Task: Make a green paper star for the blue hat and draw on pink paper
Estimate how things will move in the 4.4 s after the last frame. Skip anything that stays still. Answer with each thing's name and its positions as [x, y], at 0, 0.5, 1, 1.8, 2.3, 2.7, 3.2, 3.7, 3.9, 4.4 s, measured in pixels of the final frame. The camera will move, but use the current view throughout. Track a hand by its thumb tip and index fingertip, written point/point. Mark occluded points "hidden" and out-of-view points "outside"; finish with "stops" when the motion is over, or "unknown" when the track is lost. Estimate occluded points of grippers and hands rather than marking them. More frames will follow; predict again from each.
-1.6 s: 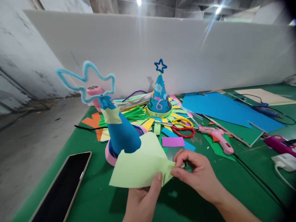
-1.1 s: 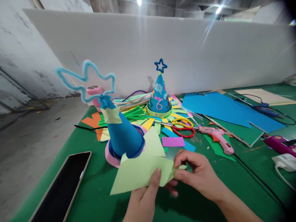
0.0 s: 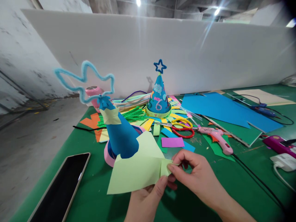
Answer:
light green paper sheet: [141, 165] [141, 166] [141, 165] [141, 167] [140, 165] [140, 165] [133, 164] [141, 153] [144, 152] [144, 153]
left hand: [169, 175]/[170, 174] [166, 172]/[172, 179] [164, 172]/[172, 185] [163, 172]/[170, 179] [161, 173]/[169, 183] [162, 172]/[170, 184] [163, 174]/[161, 177] [166, 173]/[165, 175] stops
right hand: [170, 166]/[175, 171] [169, 166]/[176, 172] [169, 165]/[175, 172] [173, 167]/[175, 173] [173, 166]/[176, 175] [175, 164]/[178, 178] [166, 172]/[164, 184] [166, 172]/[167, 183] [166, 171]/[166, 181] [166, 172]/[169, 182]

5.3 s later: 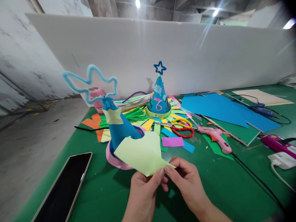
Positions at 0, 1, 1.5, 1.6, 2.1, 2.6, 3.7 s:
light green paper sheet: [143, 154] [151, 156] [158, 151] [161, 150] [164, 150] [162, 150] [161, 158]
left hand: [166, 169]/[165, 174] [166, 170]/[169, 181] [169, 173]/[171, 186] [167, 171]/[171, 187] [162, 167]/[162, 176] [162, 166]/[161, 179] [153, 162]/[149, 172]
right hand: [167, 167]/[170, 177] [170, 173]/[169, 182] [170, 170]/[168, 173] [170, 168]/[171, 177] [171, 168]/[171, 175] [166, 172]/[168, 184] [183, 127]/[177, 123]

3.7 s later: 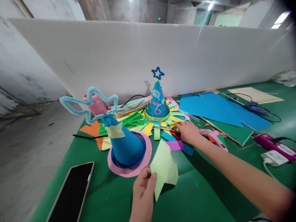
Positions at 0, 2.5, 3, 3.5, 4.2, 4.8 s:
light green paper sheet: [164, 167] [168, 163] [169, 163] [169, 163] [164, 165] [164, 169]
red and yellow scissors: [174, 129] hidden hidden [195, 199] stops
left hand: [157, 172]/[154, 181] [161, 175]/[161, 172] [162, 174]/[160, 172] [163, 175]/[161, 173] [162, 176]/[161, 176] [164, 177]/[163, 178]

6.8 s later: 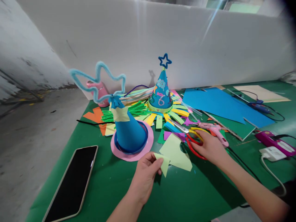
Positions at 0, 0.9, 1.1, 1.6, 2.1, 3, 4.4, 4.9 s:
light green paper sheet: [176, 152] [171, 145] [173, 148] [175, 151] [179, 156] stops
red and yellow scissors: [191, 136] [188, 135] [188, 135] [188, 135] [188, 135] [185, 135] [189, 168] [189, 171]
folded green paper triangle: [163, 163] [165, 162] [163, 161] [156, 155] [160, 155] [157, 159] stops
left hand: [164, 159]/[161, 163] [165, 160]/[160, 164] [163, 158]/[159, 162] [156, 153]/[155, 155] [159, 154]/[158, 157] [160, 154]/[159, 154] [160, 157]/[160, 154] [162, 158]/[162, 154]
right hand: [193, 141]/[193, 132] [171, 149]/[170, 158] [176, 155]/[175, 147] [184, 160]/[179, 156] [191, 161]/[183, 151] [191, 141]/[189, 135] [192, 181]/[189, 178] [192, 183]/[188, 183]

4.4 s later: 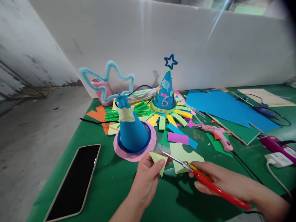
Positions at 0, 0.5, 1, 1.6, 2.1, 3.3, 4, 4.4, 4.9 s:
right hand: [197, 185]/[194, 181] [197, 186]/[192, 186] [194, 184]/[195, 189] [197, 185]/[192, 189] [194, 189]/[196, 189] [195, 187]/[192, 188] [194, 185]/[192, 187] [194, 186]/[193, 188] [194, 186]/[197, 190]

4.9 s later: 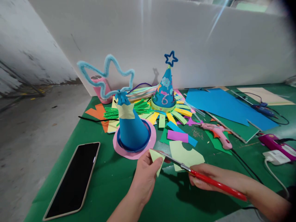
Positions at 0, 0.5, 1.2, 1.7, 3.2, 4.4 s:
red and yellow scissors: [194, 172] [194, 171] [187, 170] [186, 169] [184, 170] [187, 147]
left hand: [165, 157]/[164, 153] [165, 155]/[164, 153] [159, 151]/[157, 155] [159, 152]/[157, 154] [162, 154]/[159, 156] [163, 154]/[161, 158]
right hand: [194, 183]/[197, 187] [192, 183]/[201, 187] [184, 179]/[185, 176] [182, 180]/[187, 177] [180, 178]/[184, 177] [187, 155]/[184, 147]

